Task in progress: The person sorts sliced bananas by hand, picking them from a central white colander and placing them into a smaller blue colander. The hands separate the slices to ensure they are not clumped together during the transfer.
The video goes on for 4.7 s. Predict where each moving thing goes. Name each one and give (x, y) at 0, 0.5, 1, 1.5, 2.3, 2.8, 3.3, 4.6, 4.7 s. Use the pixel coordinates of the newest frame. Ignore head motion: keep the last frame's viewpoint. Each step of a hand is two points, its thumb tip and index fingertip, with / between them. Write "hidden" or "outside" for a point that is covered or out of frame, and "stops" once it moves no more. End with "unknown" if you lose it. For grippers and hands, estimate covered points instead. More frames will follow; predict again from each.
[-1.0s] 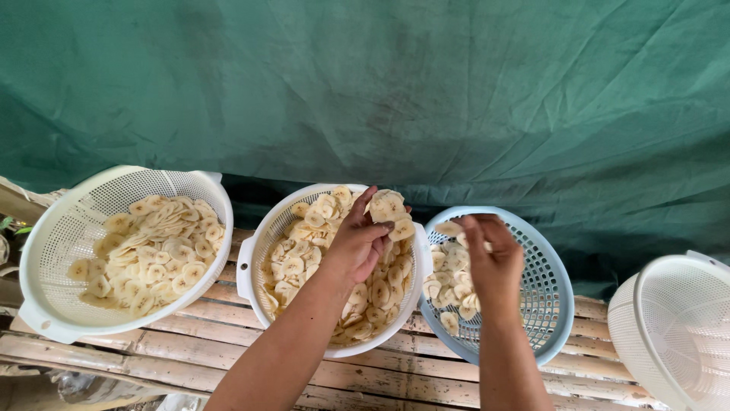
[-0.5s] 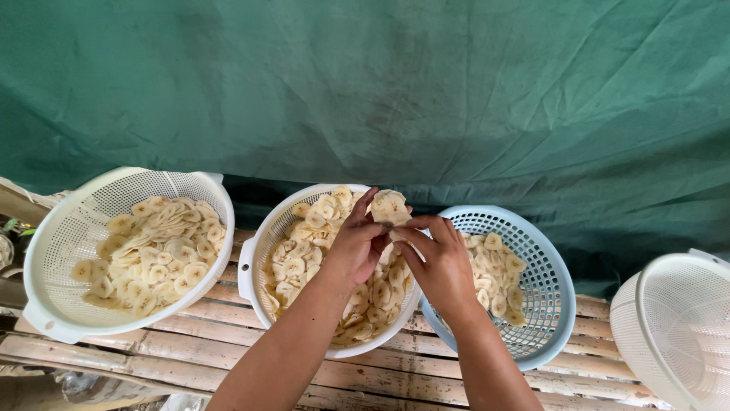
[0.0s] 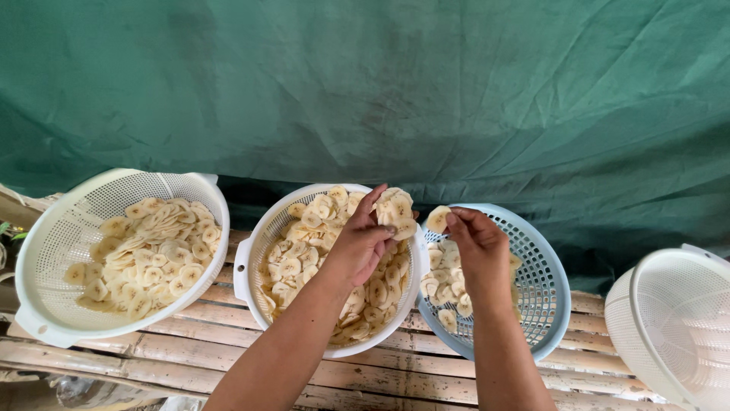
banana slice: hidden hidden hidden hidden hidden (409, 236) (438, 227) hidden hidden
banana slice: hidden hidden hidden hidden hidden hidden hidden (438, 232) (461, 234)
left hand: (390, 232)/(388, 188) (400, 235)/(401, 197) (393, 231)/(397, 198) (388, 223)/(396, 203) (389, 218)/(398, 203) (394, 230)/(402, 207) (391, 219)/(395, 204) (408, 237)/(404, 204) (406, 236)/(401, 203)
right hand: (450, 220)/(445, 213) (449, 228)/(453, 215) (464, 227)/(465, 213) (405, 253)/(404, 233) (450, 238)/(455, 224) (411, 230)/(419, 223) (454, 223)/(456, 218) (448, 232)/(445, 217) (469, 229)/(462, 218)

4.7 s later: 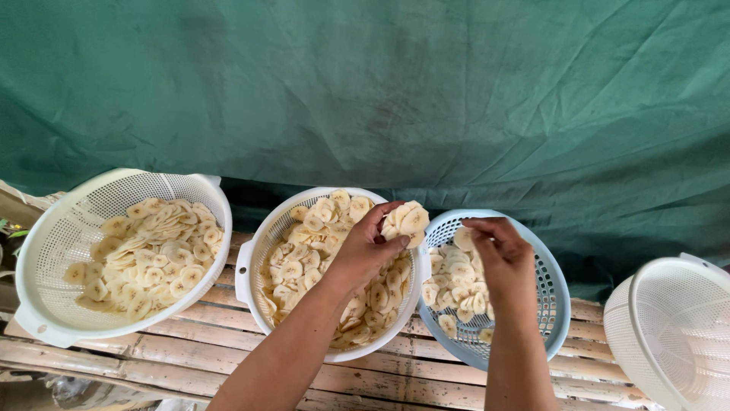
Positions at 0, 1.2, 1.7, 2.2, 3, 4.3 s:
left hand: (410, 240)/(405, 207) (393, 223)/(400, 213) (386, 220)/(401, 206) (410, 237)/(410, 214) (406, 242)/(422, 213) (400, 229)/(404, 226)
right hand: (472, 234)/(465, 223) (434, 240)/(442, 228) (481, 231)/(481, 224) (429, 243)/(431, 233) (415, 229)/(427, 213) (411, 237)/(419, 231)

